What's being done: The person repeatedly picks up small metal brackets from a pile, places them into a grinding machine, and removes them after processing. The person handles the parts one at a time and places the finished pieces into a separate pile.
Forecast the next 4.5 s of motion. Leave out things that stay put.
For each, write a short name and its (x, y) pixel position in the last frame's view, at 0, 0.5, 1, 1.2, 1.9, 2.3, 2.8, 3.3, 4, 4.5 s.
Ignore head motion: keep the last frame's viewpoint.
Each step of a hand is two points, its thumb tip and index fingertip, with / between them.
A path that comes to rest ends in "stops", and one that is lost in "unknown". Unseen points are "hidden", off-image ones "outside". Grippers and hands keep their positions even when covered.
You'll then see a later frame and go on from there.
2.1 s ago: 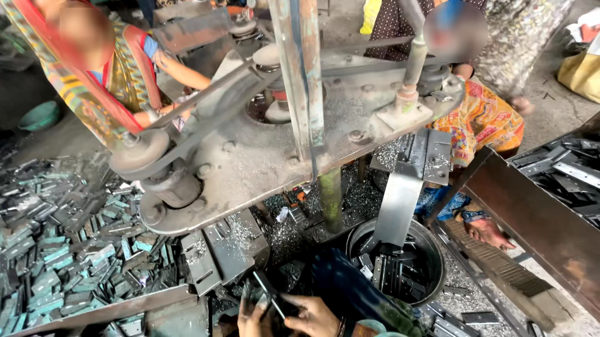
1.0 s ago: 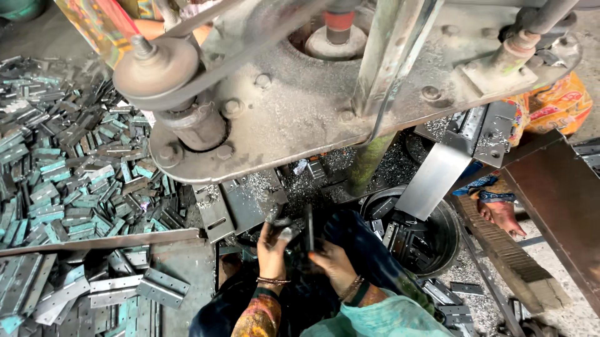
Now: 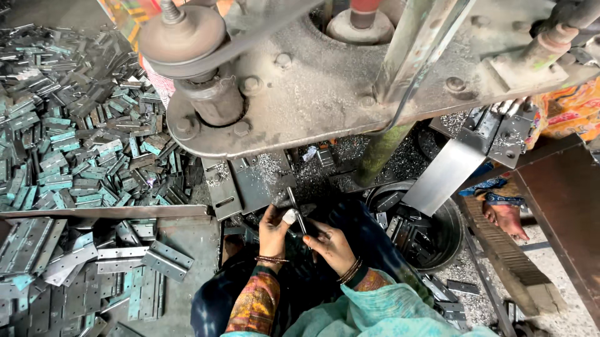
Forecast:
steel butt hinge: (297, 212) (291, 217) (297, 222) (296, 223) (302, 224) (297, 223) (250, 193) (244, 186) (239, 179) (240, 171)
left hand: (291, 212)/(285, 197) (282, 215)/(278, 201) (287, 217)/(278, 203) (288, 218)/(278, 203) (285, 221)/(283, 206) (281, 218)/(278, 204) (251, 215)/(235, 197) (252, 215)/(245, 207) (249, 213)/(242, 204) (248, 208)/(243, 200)
right hand: (306, 238)/(301, 220) (306, 237)/(303, 221) (311, 235)/(307, 221) (311, 237)/(309, 218) (322, 225)/(313, 227) (319, 226)/(307, 228) (276, 215)/(270, 211) (295, 264)/(292, 230) (295, 261)/(293, 233) (300, 265)/(300, 236)

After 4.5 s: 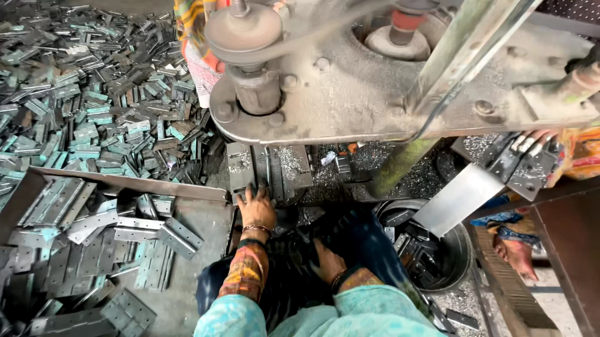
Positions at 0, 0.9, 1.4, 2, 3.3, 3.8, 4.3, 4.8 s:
steel butt hinge: (268, 171) (263, 169) (263, 181) (264, 171) (281, 203) (275, 195) (267, 184) (267, 182)
black machine lever handle: (310, 253) (302, 250) (308, 269) (310, 268) hidden hidden (306, 258) (308, 258)
left hand: (271, 208)/(267, 200) (262, 192)/(261, 188) (260, 192)/(261, 180) (259, 178)/(259, 166) (255, 206)/(252, 200) (263, 212)/(256, 193) (272, 213)/(266, 198) (271, 207)/(266, 202)
right hand: (313, 272)/(316, 243) (309, 271)/(310, 246) (309, 278)/(312, 249) (312, 276)/(315, 248) (304, 217)/(308, 203) (291, 226)/(281, 214) (314, 276)/(312, 242) (313, 269)/(314, 238)

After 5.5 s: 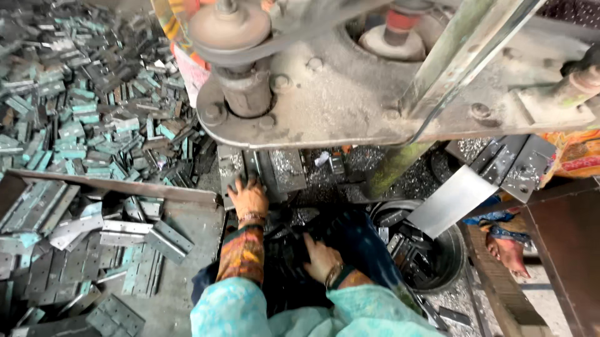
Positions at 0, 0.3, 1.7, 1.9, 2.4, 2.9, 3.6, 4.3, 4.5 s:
steel butt hinge: (259, 169) (260, 169) (241, 159) (241, 159) (241, 159) hidden hidden hidden hidden
steel butt hinge: (169, 242) (169, 242) (158, 259) (159, 256) (197, 224) (252, 185) (248, 182) stops
black machine lever handle: (301, 251) (304, 262) (305, 255) (307, 255) (299, 253) (300, 253) (306, 265) (300, 257) (305, 268)
left hand: (261, 191)/(257, 185) (263, 190)/(258, 180) (186, 269)/(166, 265) (185, 267)/(163, 266) (202, 240)/(176, 222) (269, 217)/(256, 207) (261, 209)/(258, 203) (257, 201)/(253, 196) (258, 202)/(254, 194)
right hand: (305, 268)/(306, 236) (306, 278)/(308, 248) (303, 269)/(302, 238) (306, 269)/(304, 238) (300, 272)/(300, 239) (298, 268)/(299, 235) (305, 274)/(306, 241) (301, 271)/(301, 238) (304, 282)/(303, 248)

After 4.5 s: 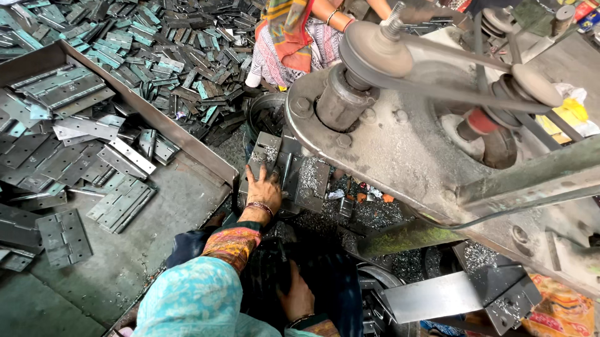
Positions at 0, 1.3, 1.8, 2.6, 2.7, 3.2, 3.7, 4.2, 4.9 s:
steel butt hinge: (286, 168) (287, 160) (291, 155) (289, 183) (291, 184) (305, 212) (302, 195) (297, 182) (308, 168)
black machine lever handle: (284, 274) (286, 265) (282, 273) (286, 257) (287, 258) (288, 262) (290, 266) (292, 270) (295, 265)
left hand: (280, 192)/(277, 183) (278, 190)/(277, 180) (280, 177)/(281, 163) (273, 205)/(272, 198) (273, 203)/(274, 194) (278, 198)/(277, 191) (276, 208)/(285, 185) (272, 202)/(283, 189) (290, 190)/(288, 180)
right hand: (277, 286)/(293, 255) (278, 274)/(293, 246) (273, 281)/(290, 255) (279, 270)/(296, 245) (281, 271)/(299, 245) (303, 236)/(320, 219) (299, 222)/(299, 207) (287, 284)/(303, 255) (288, 278)/(305, 253)

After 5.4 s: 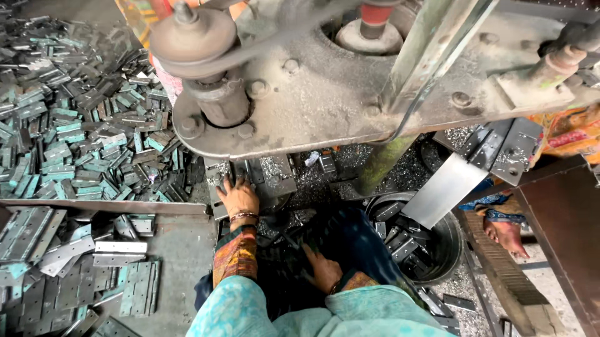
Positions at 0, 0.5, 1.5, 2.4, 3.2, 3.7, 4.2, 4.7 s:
steel butt hinge: (249, 172) (249, 174) (235, 161) (235, 161) hidden hidden hidden hidden
steel butt hinge: (141, 287) (141, 287) (137, 280) (166, 236) (250, 168) (246, 167) (246, 172) (247, 161)
black machine lever handle: (304, 259) (300, 258) (304, 247) (297, 252) (300, 250) (296, 246) (299, 256) (297, 250)
left hand: (249, 187)/(249, 177) (250, 186)/(245, 174) (144, 290)/(122, 289) (170, 248)/(152, 240) (259, 201)/(261, 191) (250, 195)/(248, 196) (248, 194)/(246, 187) (253, 187)/(247, 175)
right hand: (303, 272)/(303, 239) (302, 269)/(302, 238) (303, 260)/(300, 230) (297, 264)/(295, 234) (301, 265)/(300, 233) (297, 259)/(299, 231) (298, 266)/(298, 234) (297, 265)/(296, 232)

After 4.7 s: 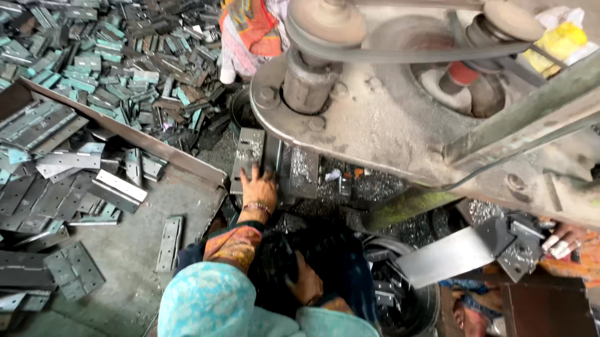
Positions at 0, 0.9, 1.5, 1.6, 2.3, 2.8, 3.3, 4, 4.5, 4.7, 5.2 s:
steel butt hinge: (278, 161) (275, 162) (273, 159) (275, 159) (268, 170) (272, 194) (281, 207) (276, 188) (279, 181) (280, 177) (282, 165)
left hand: (276, 187)/(274, 175) (268, 174)/(268, 165) (268, 178)/(266, 169) (269, 177)/(267, 169) (264, 196)/(262, 187) (265, 219)/(264, 209) (258, 203)/(256, 194) (267, 216)/(271, 197) (275, 211)/(271, 197) (274, 202)/(272, 195) (275, 191)/(274, 183)
right hand: (286, 280)/(298, 248) (289, 281)/(301, 250) (287, 283)/(298, 252) (288, 284)/(298, 254) (285, 284)/(295, 250) (285, 283)/(296, 251) (297, 232)/(308, 213) (284, 232)/(283, 205) (289, 287)/(303, 258) (297, 279)/(308, 249) (293, 278)/(306, 248)

